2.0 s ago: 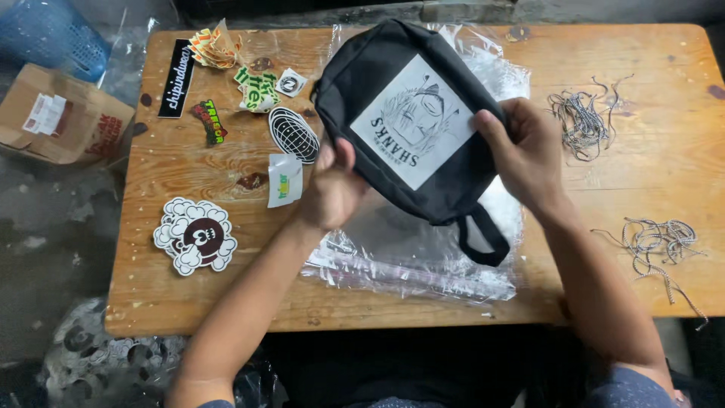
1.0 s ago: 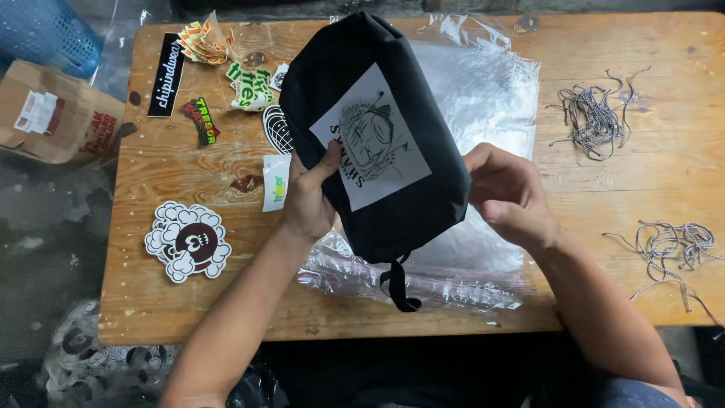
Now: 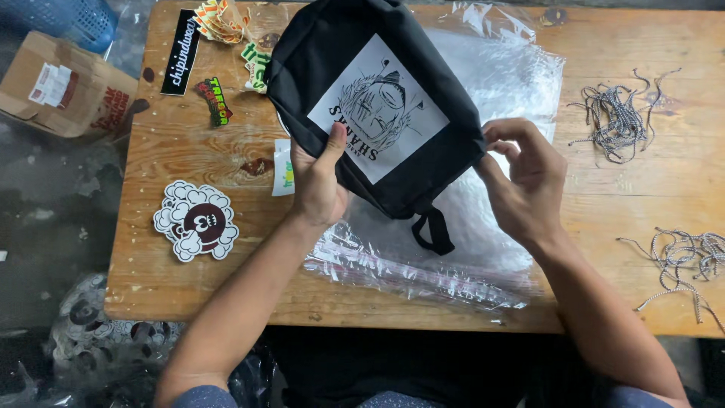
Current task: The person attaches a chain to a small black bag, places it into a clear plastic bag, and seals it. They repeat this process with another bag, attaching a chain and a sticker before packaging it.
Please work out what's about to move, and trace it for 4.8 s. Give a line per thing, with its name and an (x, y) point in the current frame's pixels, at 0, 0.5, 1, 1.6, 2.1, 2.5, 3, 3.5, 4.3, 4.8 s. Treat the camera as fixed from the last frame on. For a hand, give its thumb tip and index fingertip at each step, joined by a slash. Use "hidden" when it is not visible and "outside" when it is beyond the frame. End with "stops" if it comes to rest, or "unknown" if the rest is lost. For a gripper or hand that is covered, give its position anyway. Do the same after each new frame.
black pouch with white Shanks print: (376, 109) (385, 113) (438, 191) (440, 198) (438, 192) (461, 146) (443, 100) (472, 137) (435, 150) (432, 149)
left hand: (340, 121)/(323, 109) (344, 124)/(329, 99) (410, 176)/(405, 117) (412, 180)/(411, 127) (406, 166)/(406, 133) (411, 177)/(400, 151) (415, 177)/(386, 113) (420, 195)/(414, 125) (422, 180)/(390, 145) (595, 247)/(594, 230)
right hand: (471, 149)/(480, 137) (487, 172)/(495, 171) (544, 128)/(539, 119) (524, 152)/(514, 133) (507, 131)/(514, 125) (554, 89)/(542, 85) (404, 210)/(422, 132) (555, 88)/(598, 39) (542, 150)/(553, 142) (633, 244)/(642, 245)

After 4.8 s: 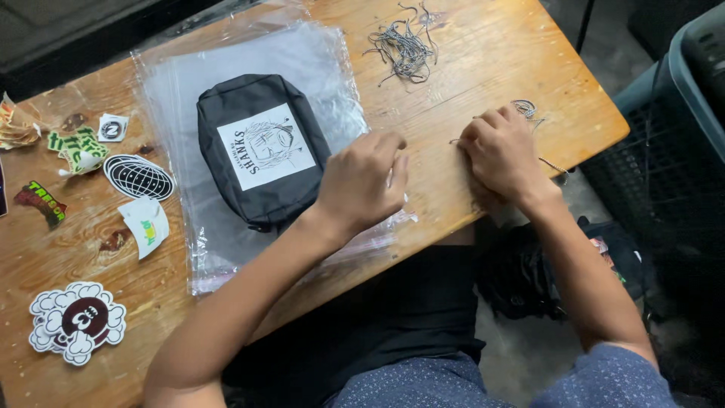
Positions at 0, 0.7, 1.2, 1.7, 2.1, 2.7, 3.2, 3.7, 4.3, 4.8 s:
skull and crossbones tag: (85, 320) (85, 320) (85, 320) (85, 320) (83, 317) (182, 150) (224, 148) (224, 172) (211, 173) (247, 159)
black-and-white tag string: hidden (423, 123) (247, 163) (238, 143) (232, 130) (225, 114) (257, 131) (248, 149) (257, 155) (292, 121)
left hand: (405, 159)/(401, 147) (412, 150)/(416, 177) (240, 240)/(254, 249) (18, 401)/(48, 390) outside/(16, 394) (169, 141)/(176, 166) (239, 149)/(235, 147) (255, 162)/(250, 160) (237, 162)/(250, 158) (268, 172)/(273, 163)
right hand: (464, 140)/(467, 138) (457, 60)/(455, 68) (227, 37)/(229, 68) (64, 315)/(51, 295) (84, 301)/(87, 276) (223, 101)/(243, 119) (266, 132)/(254, 124) (254, 145)/(251, 147) (267, 155)/(255, 158) (299, 88)/(292, 94)

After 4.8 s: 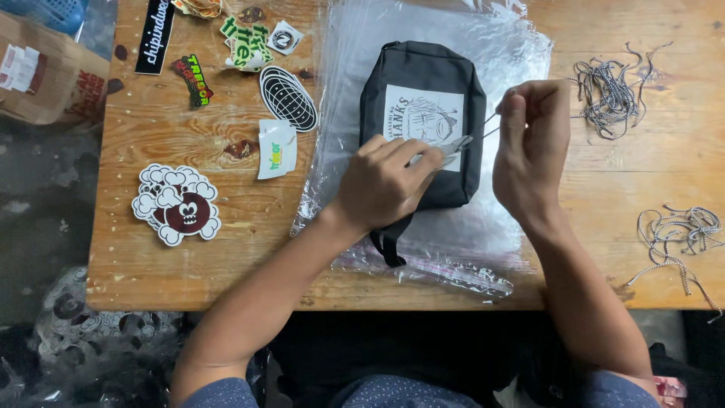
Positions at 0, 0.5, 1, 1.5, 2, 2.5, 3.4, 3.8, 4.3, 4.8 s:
skull and crossbones tag: (449, 150) (475, 153) (461, 166) (436, 146) stops
black-and-white tag string: (491, 125) hidden hidden hidden hidden (457, 169) (434, 149) (428, 143) (434, 157) (436, 158)
left hand: (431, 162)/(442, 156) (372, 218)/(419, 213) (412, 188)/(428, 158) (396, 166)/(382, 179) (409, 166)/(405, 177) (413, 133)/(413, 146) (427, 138)/(431, 138) (422, 135)/(423, 136) (431, 145)/(430, 136) (428, 153)/(443, 152)
right hand: (523, 96)/(512, 98) (460, 168)/(467, 167) (438, 196)/(439, 190) (429, 182)/(429, 178) (440, 182)/(436, 176) (467, 161)/(457, 152) (444, 133)/(443, 126) (426, 142)/(428, 130) (435, 153)/(432, 151) (441, 156)/(437, 160)

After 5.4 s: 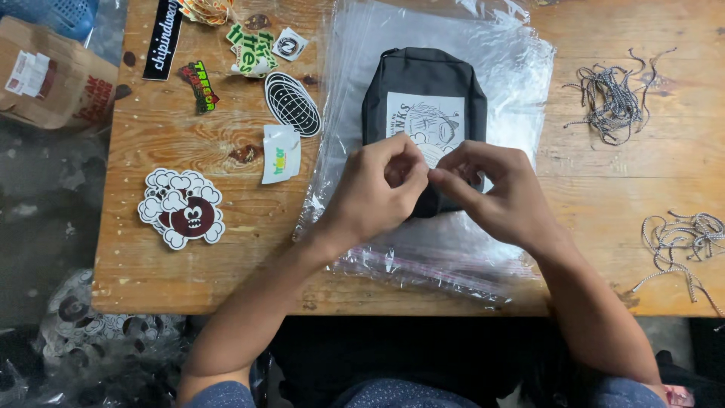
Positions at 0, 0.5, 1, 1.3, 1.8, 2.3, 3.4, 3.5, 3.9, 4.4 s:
skull and crossbones tag: (434, 152) (434, 152) (434, 152) (434, 152) (434, 152) (434, 152) (434, 152) (434, 152) (434, 152) (438, 137)
black-and-white tag string: (431, 173) (437, 167) (430, 164) (429, 163) (433, 162) (433, 160) (436, 157) (434, 157) (434, 169) (429, 184)
left hand: (421, 167)/(421, 176) (429, 164)/(431, 176) (424, 155)/(428, 168) (426, 158)/(426, 162) (428, 157)/(432, 169) (431, 152)/(435, 163) (419, 158)/(424, 160) (419, 158)/(423, 163) (433, 178)/(410, 159) (425, 204)/(417, 176)
right hand: (433, 178)/(436, 178) (441, 158)/(439, 172) (439, 157)/(438, 155) (439, 160)/(432, 166) (442, 154)/(435, 155) (444, 160)/(436, 152) (460, 151)/(458, 143) (453, 151)/(450, 144) (439, 184)/(447, 149) (458, 138)/(464, 115)

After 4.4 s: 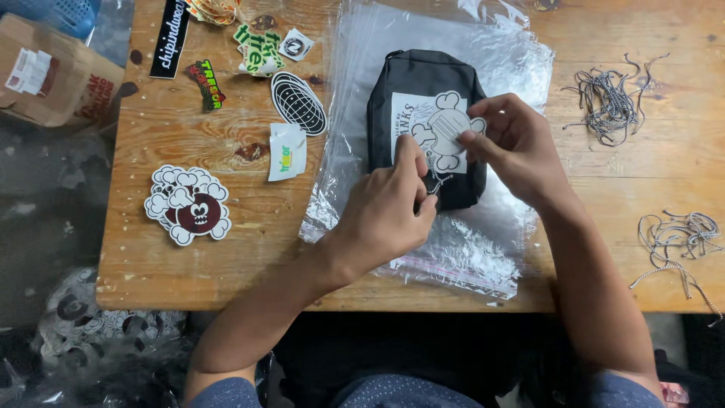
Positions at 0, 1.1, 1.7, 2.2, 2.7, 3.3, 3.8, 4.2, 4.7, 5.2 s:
black pouch with white Shanks print: (427, 125) (427, 125) (427, 125) (423, 129) (492, 139) (525, 230) (551, 305) (531, 271) (500, 198) (486, 124)
skull and crossbones tag: (449, 133) (436, 149) (418, 150) (418, 149) (497, 177) (534, 246) (573, 316) (543, 281) (503, 211) (485, 134)
black-and-white tag string: (435, 181) (421, 197) (413, 194) (413, 194) (486, 251) (552, 295) (617, 400) (574, 350) (510, 271) (480, 172)
clear plastic bag: (431, 145) (431, 145) (431, 145) (431, 145) (431, 145) (423, 152) (433, 152) (439, 153) (444, 151) (461, 168)
left hand: (431, 201)/(423, 172) (408, 265)/(386, 259) (406, 257)/(389, 256) (411, 143)/(356, 119) (507, 193)/(466, 176) (389, 236)/(395, 212) (450, 182)/(447, 184) (463, 189)/(454, 192) (470, 197)/(487, 195) (469, 230)/(483, 224)
right hand: (461, 138)/(468, 115) (460, 159)/(447, 125) (435, 109)/(444, 83) (461, 118)/(485, 123) (528, 219)/(536, 177) (561, 268)/(570, 259) (619, 352)/(616, 294) (581, 315)/(584, 289) (521, 231)/(530, 237) (483, 184)/(493, 170)

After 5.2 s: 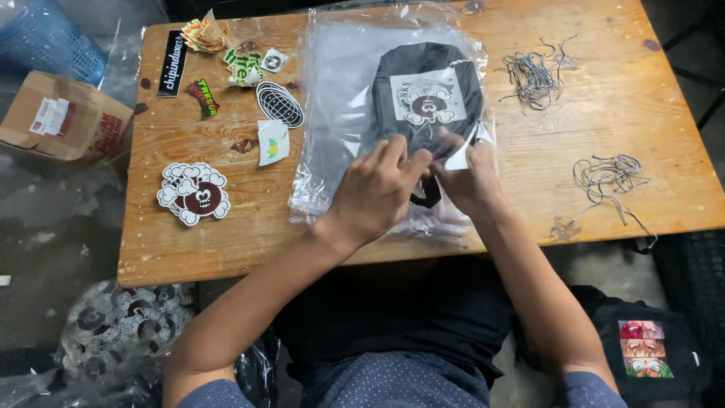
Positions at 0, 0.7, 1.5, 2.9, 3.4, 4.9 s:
black pouch with white Shanks print: (427, 100) (415, 93) stops
skull and crossbones tag: (428, 108) (416, 102) (413, 108) stops
black-and-white tag string: (424, 133) (412, 128) (408, 144) hidden hidden hidden
clear plastic bag: (397, 119) (391, 121) (396, 123) (350, 135) (350, 135) (390, 119)
white sticker with green and yellow logo: (273, 143) (273, 143) (273, 143) (261, 140) (277, 131) (424, 105)
left hand: (413, 171)/(421, 162) (357, 198)/(341, 181) (397, 126)/(389, 90) (228, 159)/(235, 152) (283, 156)/(284, 141) (436, 147)/(438, 138)
right hand: (428, 143)/(435, 132) (453, 139)/(453, 142) (413, 122)/(423, 90) (271, 166)/(271, 159) (307, 132)/(301, 129) (397, 164)/(405, 150)

